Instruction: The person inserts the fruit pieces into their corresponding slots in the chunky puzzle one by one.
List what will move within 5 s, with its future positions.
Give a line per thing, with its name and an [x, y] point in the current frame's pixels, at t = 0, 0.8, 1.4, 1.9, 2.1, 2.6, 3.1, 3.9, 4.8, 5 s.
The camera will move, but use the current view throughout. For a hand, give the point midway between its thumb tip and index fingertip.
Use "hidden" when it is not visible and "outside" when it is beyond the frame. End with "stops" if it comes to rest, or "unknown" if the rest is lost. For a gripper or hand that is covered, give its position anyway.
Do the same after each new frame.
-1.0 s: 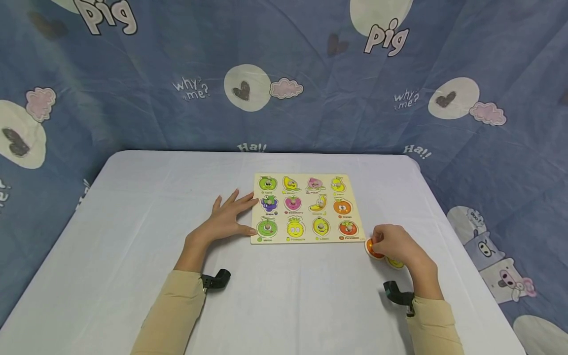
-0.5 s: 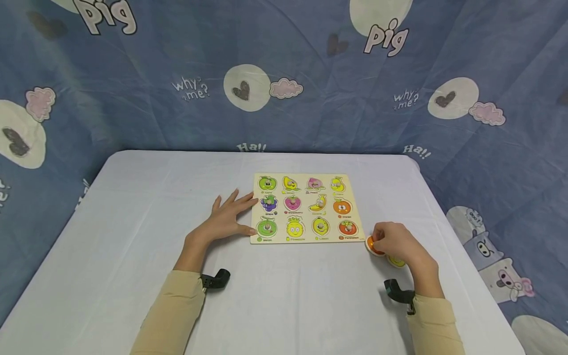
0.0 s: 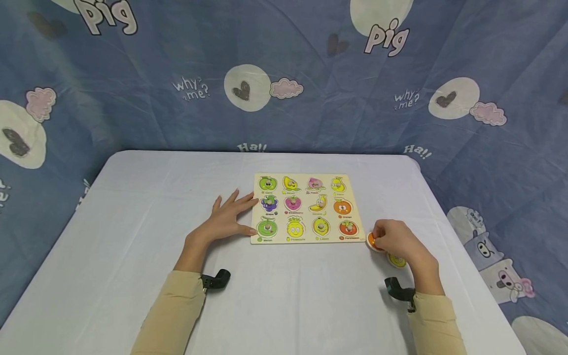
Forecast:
orange fruit puzzle piece: [375, 242] [370, 233] [367, 227] [363, 222] [362, 220] [357, 216] [352, 213] [344, 208] stops
right hand: [367, 242] [363, 234] [358, 227] [354, 221] [353, 220] [347, 215] [343, 213] [336, 207] [332, 206] [332, 206]

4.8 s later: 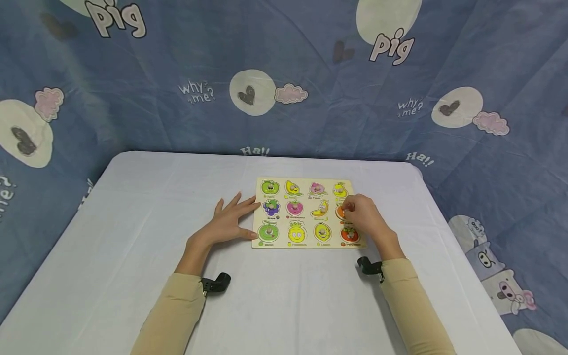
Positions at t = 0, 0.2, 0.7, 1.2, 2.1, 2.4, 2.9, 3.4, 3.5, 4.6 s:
right hand: [334, 211] [333, 211] [333, 212] [333, 212] [343, 216] [345, 216] [351, 219] [356, 224] [357, 225] [368, 237]

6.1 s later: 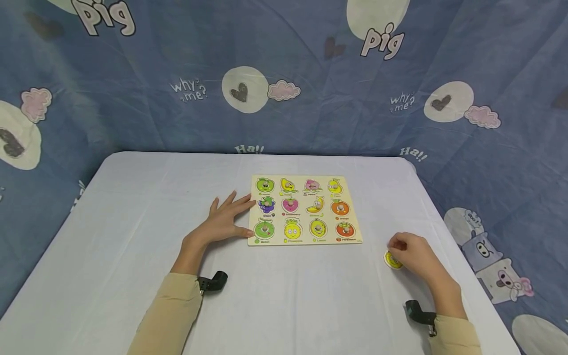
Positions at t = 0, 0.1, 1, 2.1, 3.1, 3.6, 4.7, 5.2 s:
yellow pineapple puzzle piece: [393, 259] [393, 259] [393, 259] [389, 254] [376, 244] [367, 237] [347, 228] [339, 229]
right hand: [379, 248] [379, 250] [382, 256] [379, 252] [369, 242] [360, 237] [339, 228] [331, 228]

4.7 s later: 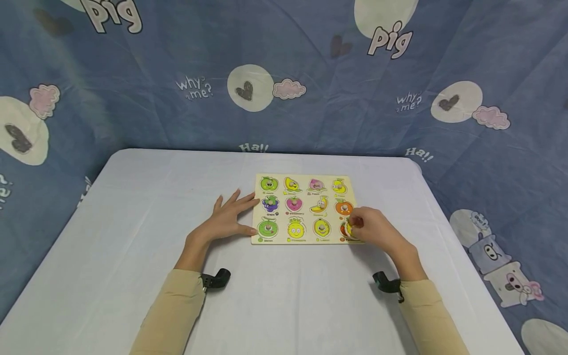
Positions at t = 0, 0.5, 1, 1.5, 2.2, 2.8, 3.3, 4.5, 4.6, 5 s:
yellow pineapple puzzle piece: [351, 229] [343, 229] [334, 228] [327, 228] [318, 229] [310, 229] [302, 229] [295, 228] stops
right hand: [343, 229] [335, 229] [328, 228] [322, 227] [310, 226] [300, 225] [294, 225] [286, 225] stops

